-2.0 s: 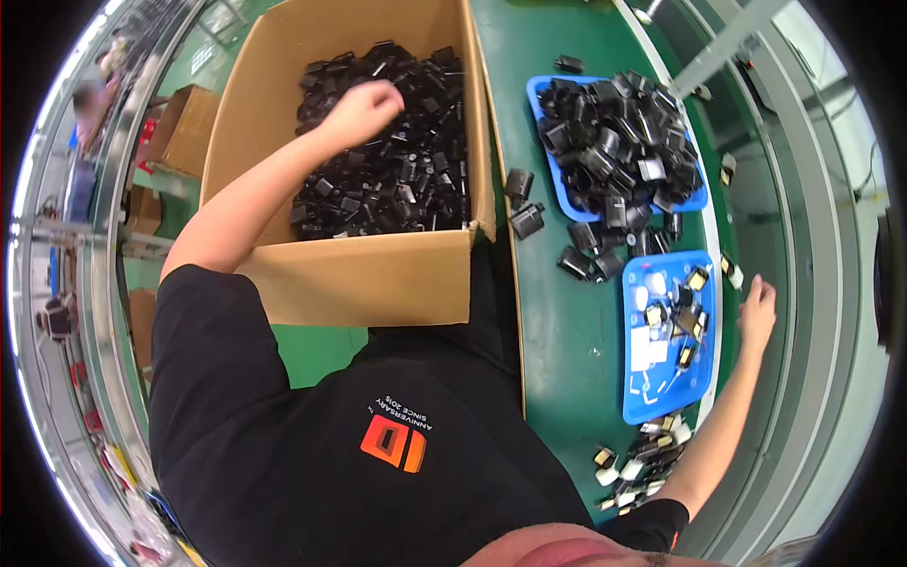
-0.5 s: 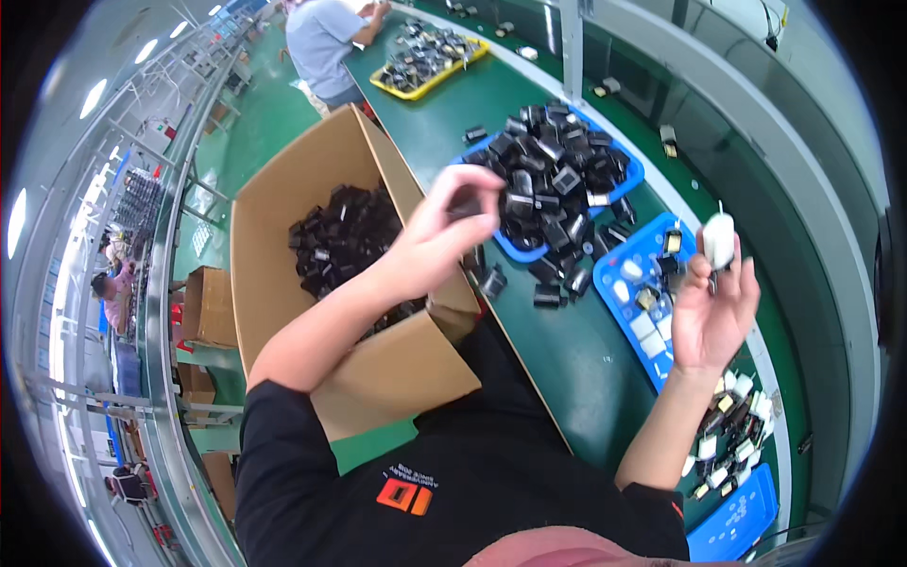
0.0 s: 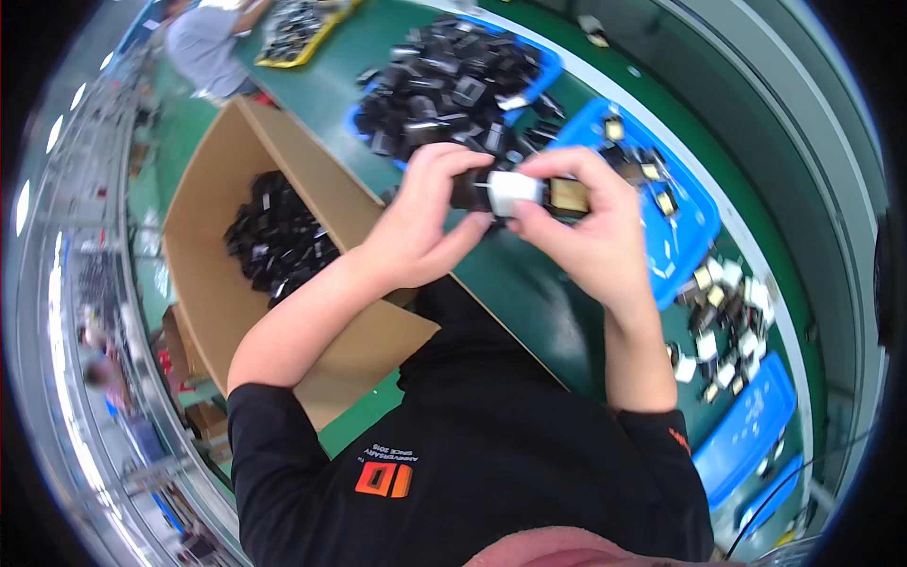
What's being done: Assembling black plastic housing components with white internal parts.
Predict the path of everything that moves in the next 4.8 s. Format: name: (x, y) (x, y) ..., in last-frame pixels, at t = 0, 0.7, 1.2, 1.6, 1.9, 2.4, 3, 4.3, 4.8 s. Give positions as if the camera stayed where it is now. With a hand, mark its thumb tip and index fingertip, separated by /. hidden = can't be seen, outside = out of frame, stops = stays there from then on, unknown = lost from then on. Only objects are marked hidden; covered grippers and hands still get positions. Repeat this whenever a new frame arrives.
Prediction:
black plastic housing: (472, 190) (461, 188) (469, 183) (483, 188) (549, 206) (558, 204) (536, 199) (519, 176) (484, 175)
white and gold inner assembly: (539, 196) (528, 186) (524, 183) (522, 183) hidden hidden hidden hidden hidden
left hand: (473, 221)/(478, 158) (467, 212)/(487, 152) (475, 208)/(485, 148) (490, 211)/(495, 154) (523, 248)/(527, 176) (522, 248)/(521, 180) (519, 242)/(520, 175) (519, 244)/(475, 147) (509, 243)/(474, 138)
right hand: (520, 206)/(526, 176) (500, 199)/(515, 167) (502, 193)/(513, 163) (505, 187)/(509, 158) (542, 186)/(522, 172) (550, 174)/(521, 176) (536, 193)/(527, 172) (520, 206)/(476, 150) (493, 192)/(473, 151)

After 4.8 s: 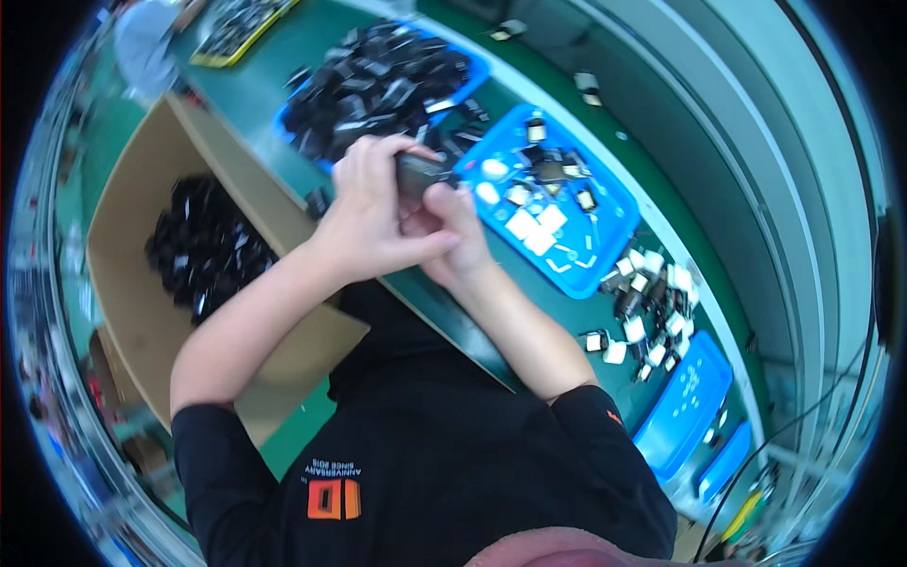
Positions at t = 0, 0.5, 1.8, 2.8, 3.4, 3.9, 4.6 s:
black plastic housing: (422, 176) (667, 182) (701, 258) stops
black housing with white insert: hidden hidden (227, 233) (492, 146) (483, 102) stops
white and gold inner assembly: (587, 88) (587, 88) (564, 149) (632, 138) (627, 137) (596, 140) (526, 186)
left hand: (446, 242)/(420, 137) (208, 242)/(205, 229) (232, 238)/(227, 220) (498, 158)/(506, 127) (211, 231)/(211, 220) (254, 238)/(253, 216) (286, 228)/(307, 185)
right hand: (436, 190)/(416, 151) (659, 184)/(665, 162) (566, 164)/(570, 127) (643, 144)/(648, 123) (632, 138)/(631, 121) (600, 142)/(604, 124) (512, 209)/(529, 169)

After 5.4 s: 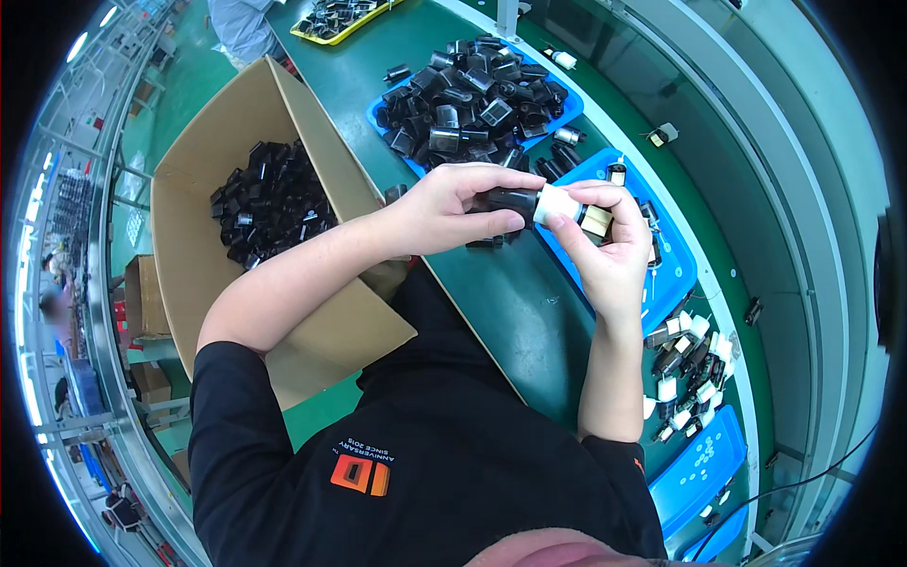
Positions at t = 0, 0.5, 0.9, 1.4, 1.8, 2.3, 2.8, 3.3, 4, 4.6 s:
black plastic housing: (510, 204) (509, 205) (567, 231) (586, 247) (594, 260) (591, 246) (574, 210) (571, 191) (671, 190) (704, 229)
white and gold inner assembly: (663, 135) (663, 135) (663, 135) (663, 135) (663, 135) (663, 135) (663, 135) (663, 135) (702, 187) (710, 199)
left hand: (517, 223)/(540, 182) (517, 229)/(541, 192) (568, 254)/(600, 200) (574, 277)/(611, 215) (581, 284)/(618, 224) (581, 275)/(608, 218) (570, 241)/(598, 178) (566, 259)/(547, 154) (444, 187)/(446, 111) (327, 287)/(324, 264)
right hand: (552, 221)/(571, 198) (538, 224)/(549, 199) (581, 226)/(556, 193) (593, 229)/(575, 210) (598, 235)/(580, 217) (591, 213)/(572, 208) (613, 224)/(596, 169) (578, 221)/(563, 160) (668, 202)/(679, 168) (713, 189)/(728, 197)

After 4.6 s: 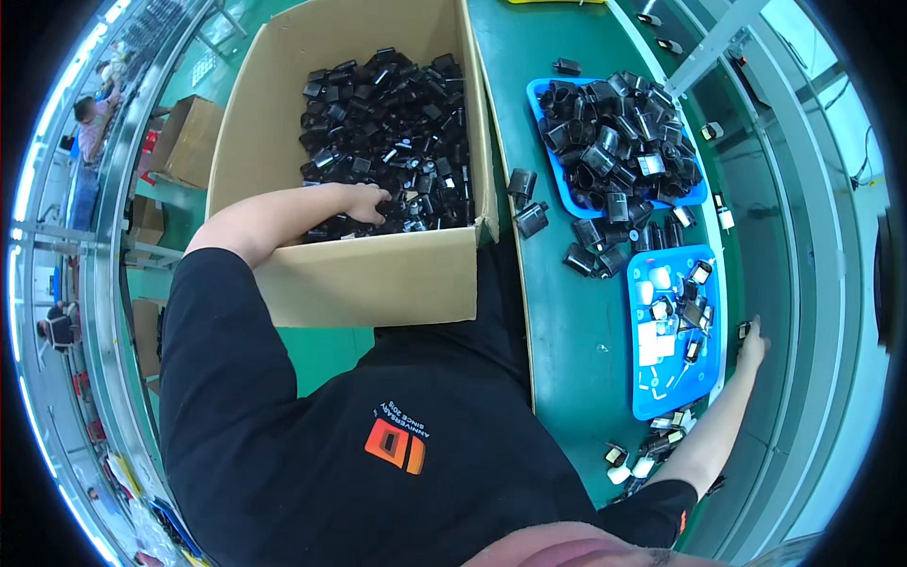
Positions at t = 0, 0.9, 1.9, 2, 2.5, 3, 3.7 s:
black plastic housing: (746, 358) (749, 432) stops
white and gold inner assembly: (748, 330) (793, 361) (740, 337) (734, 333) (721, 312) hidden hidden
black plastic housing: hidden hidden (637, 262) (633, 259) (648, 263) (707, 338) (704, 341)
left hand: (386, 218)/(392, 194) (389, 73)/(389, 59) (622, 278)/(667, 257) (622, 281)/(664, 253) (637, 284)/(688, 259) (702, 359)/(745, 335) (696, 358)/(737, 335)
right hand: (755, 324)/(761, 336) (762, 312)/(769, 299) (677, 305)/(695, 291) (673, 299)/(690, 286) (673, 291)/(690, 272) (711, 323)/(704, 295) (715, 333)/(706, 300)

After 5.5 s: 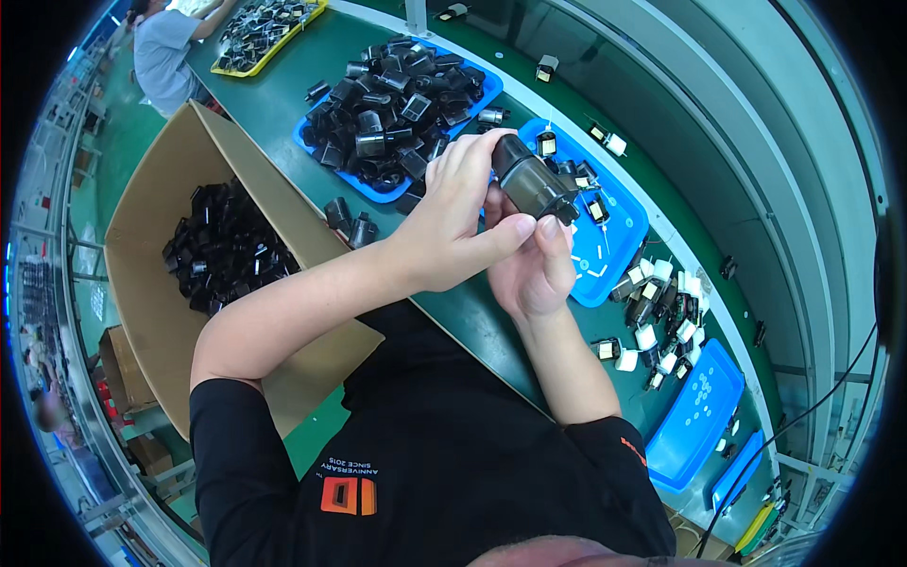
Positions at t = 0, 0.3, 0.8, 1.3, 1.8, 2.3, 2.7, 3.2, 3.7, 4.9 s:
black plastic housing: (533, 181) (540, 177) (539, 180) (510, 188) (701, 227) (707, 233) stops
white and gold inner assembly: (608, 139) (608, 139) (608, 139) (608, 139) (608, 139) (608, 139) (608, 139) hidden hidden (705, 213)
left hand: (528, 228)/(513, 136) (519, 198)/(516, 131) (513, 186)/(531, 163) (509, 245)/(488, 139) (330, 158)/(329, 105) (245, 177)/(243, 148) (297, 194)/(303, 163) (314, 235)/(310, 205) (224, 246)/(224, 239) (219, 252)/(218, 232)
right hand: (546, 223)/(525, 158) (555, 217)/(530, 148) (579, 217)/(534, 158) (524, 236)/(523, 158) (704, 240)/(707, 231) (749, 333)/(749, 328) (694, 308)/(699, 294) (549, 97)/(540, 83) (560, 98)/(555, 94) (685, 215)/(695, 177)

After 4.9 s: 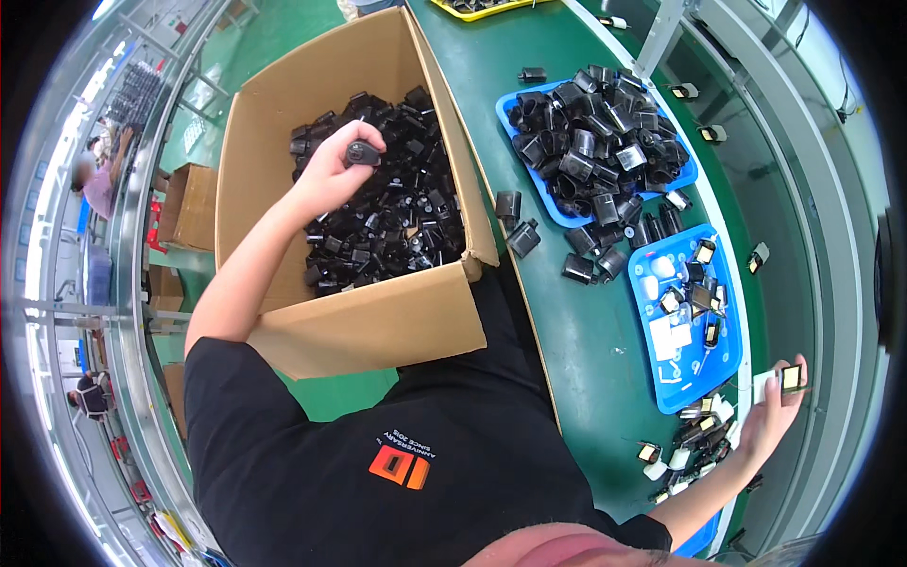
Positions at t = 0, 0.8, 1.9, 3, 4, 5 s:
white and gold inner assembly: (779, 383) (709, 283) (691, 278) (658, 262) hidden hidden
black plastic housing: (363, 155) (619, 199) (638, 261) (630, 249) (660, 311) (664, 312)
left hand: (370, 170)/(380, 152) (629, 161)/(656, 179) (642, 270)/(649, 253) (634, 261)/(648, 237) (662, 333)/(694, 298) (660, 340)/(697, 301)
right hand: (768, 378)/(790, 350) (705, 301)/(730, 263) (678, 287)/(709, 262) (657, 274)/(664, 245) (666, 282)/(643, 255) (679, 296)/(663, 266)

